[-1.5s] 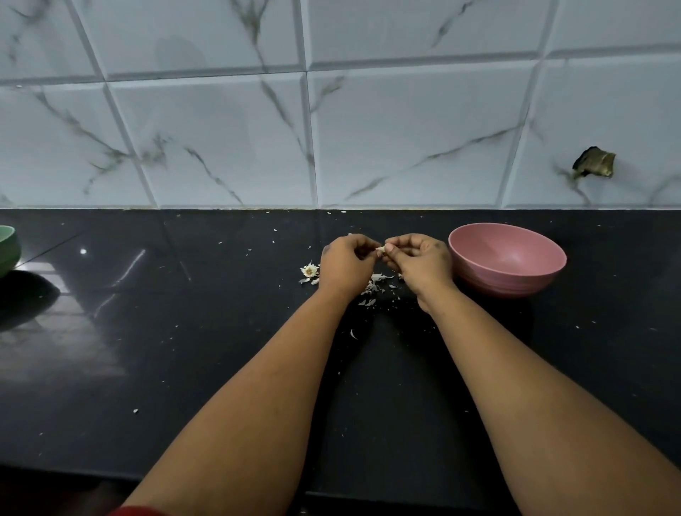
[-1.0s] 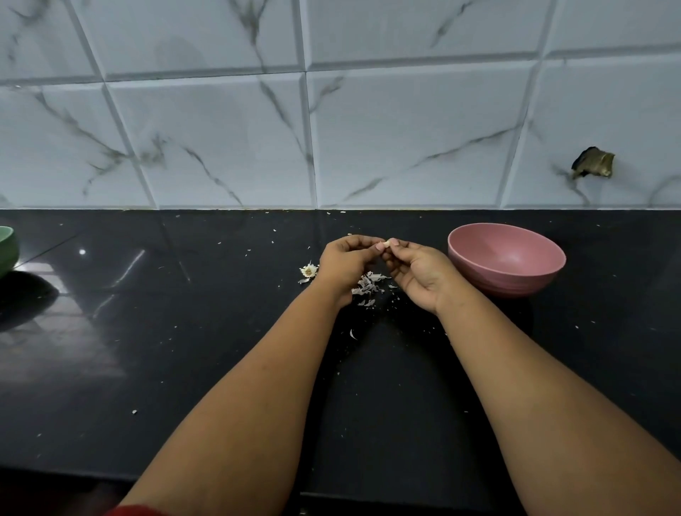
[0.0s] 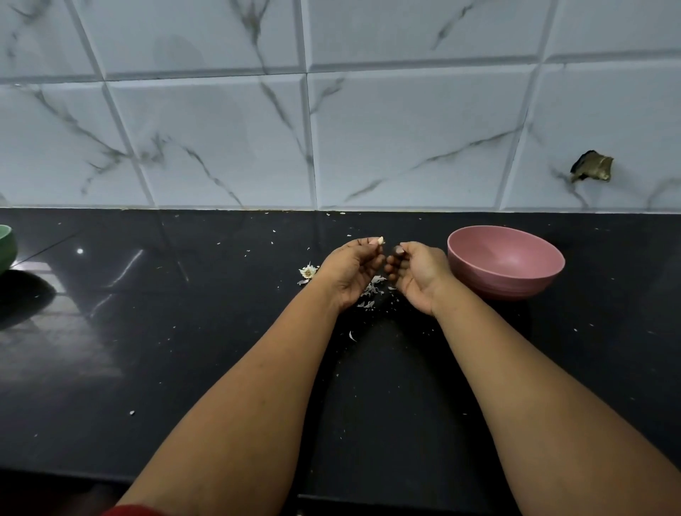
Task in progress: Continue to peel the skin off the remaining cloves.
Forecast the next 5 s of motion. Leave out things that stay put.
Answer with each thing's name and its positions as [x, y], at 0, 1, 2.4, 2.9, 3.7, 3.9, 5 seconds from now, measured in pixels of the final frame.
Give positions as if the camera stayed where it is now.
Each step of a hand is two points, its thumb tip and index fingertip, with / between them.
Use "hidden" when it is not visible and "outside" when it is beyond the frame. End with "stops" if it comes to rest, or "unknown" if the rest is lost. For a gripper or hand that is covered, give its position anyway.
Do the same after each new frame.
right hand: [399, 249]/[394, 251] [383, 246]/[384, 241] [383, 252]/[382, 245] [384, 253]/[383, 246] [387, 248]/[385, 240] [387, 249]/[384, 242] [377, 248]/[377, 242]

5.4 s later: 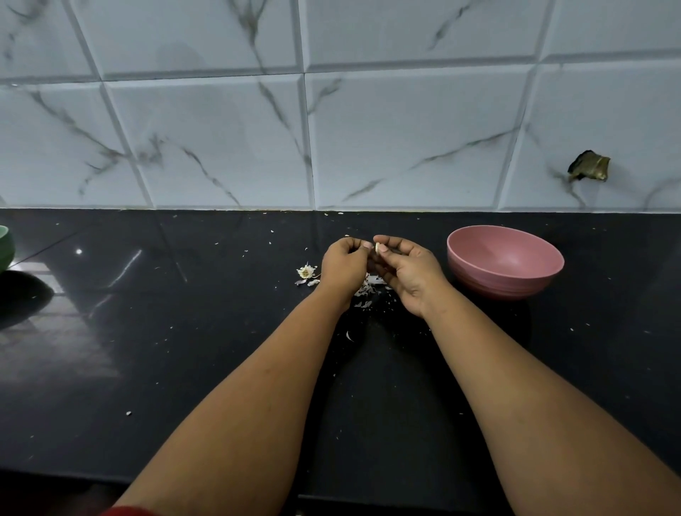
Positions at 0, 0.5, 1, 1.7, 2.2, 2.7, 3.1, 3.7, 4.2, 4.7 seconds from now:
left hand: [366, 246]/[373, 252] [371, 247]/[375, 252] [367, 248]/[374, 252] [365, 247]/[370, 254] [359, 245]/[358, 265] [353, 263]/[366, 251] [366, 262]/[357, 253] [354, 260]/[355, 239] [355, 256]/[359, 242] [363, 252]/[370, 249]
right hand: [377, 248]/[373, 240] [376, 251]/[378, 243] [374, 251]/[375, 244] [379, 247]/[371, 243] [382, 247]/[377, 245] [385, 254]/[380, 245] [387, 258]/[377, 246] [390, 258]/[378, 246] [378, 256]/[381, 251] [389, 264]/[378, 247]

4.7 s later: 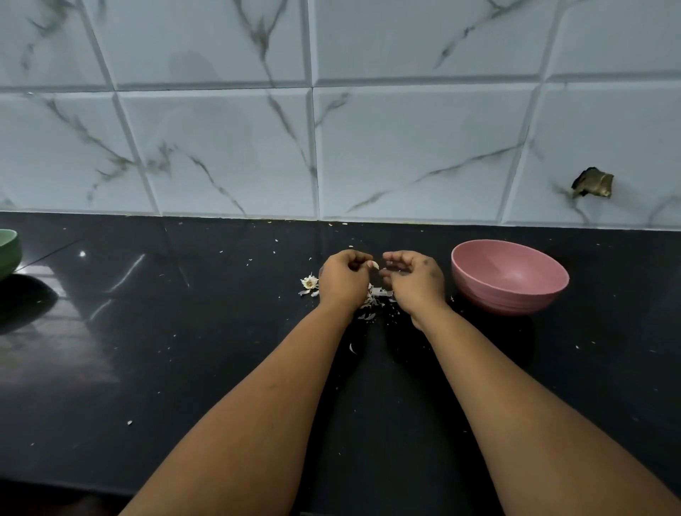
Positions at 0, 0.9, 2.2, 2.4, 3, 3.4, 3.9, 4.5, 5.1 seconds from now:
small garlic clove: [373, 265] [388, 260] hidden hidden hidden hidden hidden hidden hidden
garlic clove with pointed tip: hidden hidden [409, 288] [409, 288] [401, 285] [398, 275] [390, 271] [391, 268] [388, 264]
left hand: [367, 264]/[374, 261] [365, 262]/[379, 257] [398, 262]/[389, 273] [394, 273]/[401, 270] [360, 269]/[372, 262] [386, 273]/[383, 265] [386, 268]/[389, 271] [386, 271]/[391, 266] [379, 268]/[386, 264]
right hand: [393, 277]/[382, 259] [393, 259]/[385, 251] [468, 223]/[462, 225] [493, 233]/[483, 236] [412, 287]/[391, 279] [395, 276]/[396, 272] [388, 270]/[387, 265] [392, 267]/[391, 261] [387, 267]/[388, 258]

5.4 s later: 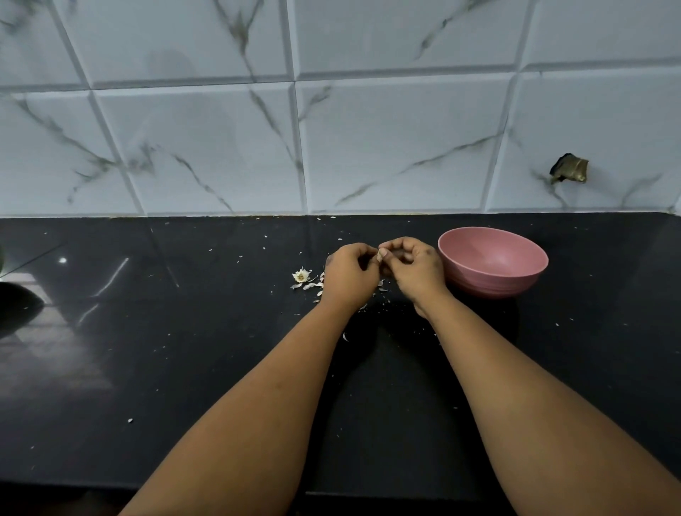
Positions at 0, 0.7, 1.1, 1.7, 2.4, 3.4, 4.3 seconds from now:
garlic clove with pointed tip: [380, 256] [380, 248] [394, 229] [390, 242] hidden [377, 258] [382, 255]
left hand: [378, 256]/[383, 256] [367, 255]/[373, 259] [357, 248]/[365, 260] [350, 265]/[362, 252] [359, 257]/[362, 248] [368, 254]/[371, 258] [364, 252]/[359, 240]
right hand: [382, 252]/[381, 248] [385, 243]/[383, 241] [400, 222]/[382, 211] [394, 239]/[391, 237] [405, 261]/[398, 263] [378, 254]/[375, 252] [384, 252]/[378, 250]

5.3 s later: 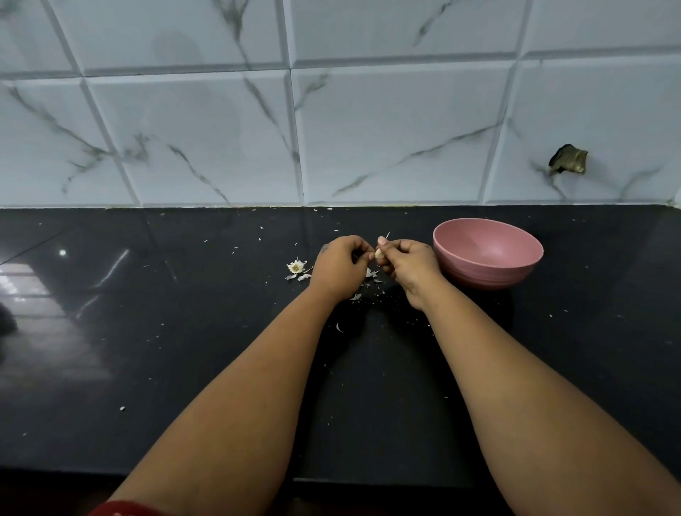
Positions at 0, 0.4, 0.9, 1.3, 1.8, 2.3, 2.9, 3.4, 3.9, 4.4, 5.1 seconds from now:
garlic clove with pointed tip: [380, 254] [379, 251] [377, 246] [366, 242] [372, 242] [377, 245] [369, 250] [366, 248] [365, 249] [363, 245] [363, 244]
left hand: [368, 253]/[372, 257] [367, 249]/[368, 253] [366, 245]/[368, 250] [363, 239]/[364, 249] [358, 239]/[359, 258] [348, 260]/[340, 267] [371, 246]/[364, 247] [359, 247]/[360, 247] [357, 246]/[361, 252] [356, 244]/[359, 248] [364, 244]/[361, 248]
right hand: [378, 238]/[375, 250] [379, 237]/[373, 251] [380, 235]/[376, 245] [367, 243]/[362, 240] [374, 236]/[363, 238] [387, 243]/[372, 241] [376, 248]/[365, 241] [373, 247]/[361, 236] [364, 250]/[358, 240] [362, 251]/[359, 238] [366, 252]/[363, 242]

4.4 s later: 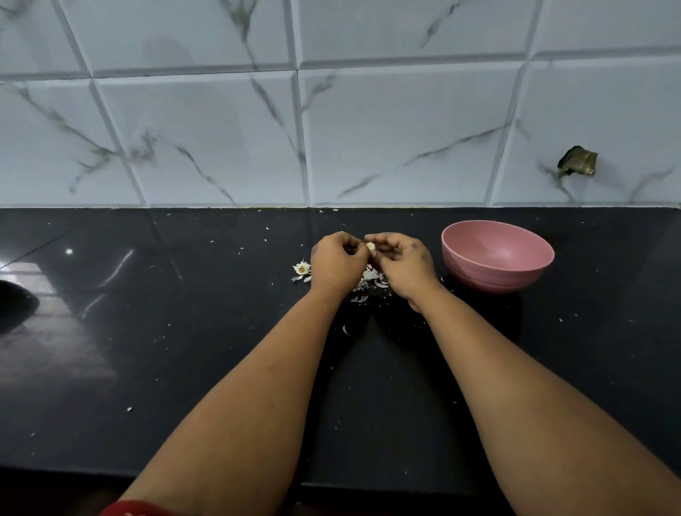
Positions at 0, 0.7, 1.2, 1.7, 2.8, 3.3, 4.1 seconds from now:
left hand: [363, 245]/[365, 249] [371, 246]/[368, 249] [370, 249]/[365, 248] [363, 245]/[366, 246] [349, 241]/[353, 244] [331, 255]/[327, 229] [371, 248]/[374, 249]
right hand: [369, 253]/[365, 239] [372, 254]/[370, 243] [371, 251]/[371, 242] [373, 248]/[371, 233] [376, 243]/[378, 241] [380, 256]/[383, 236] [375, 252]/[373, 245]

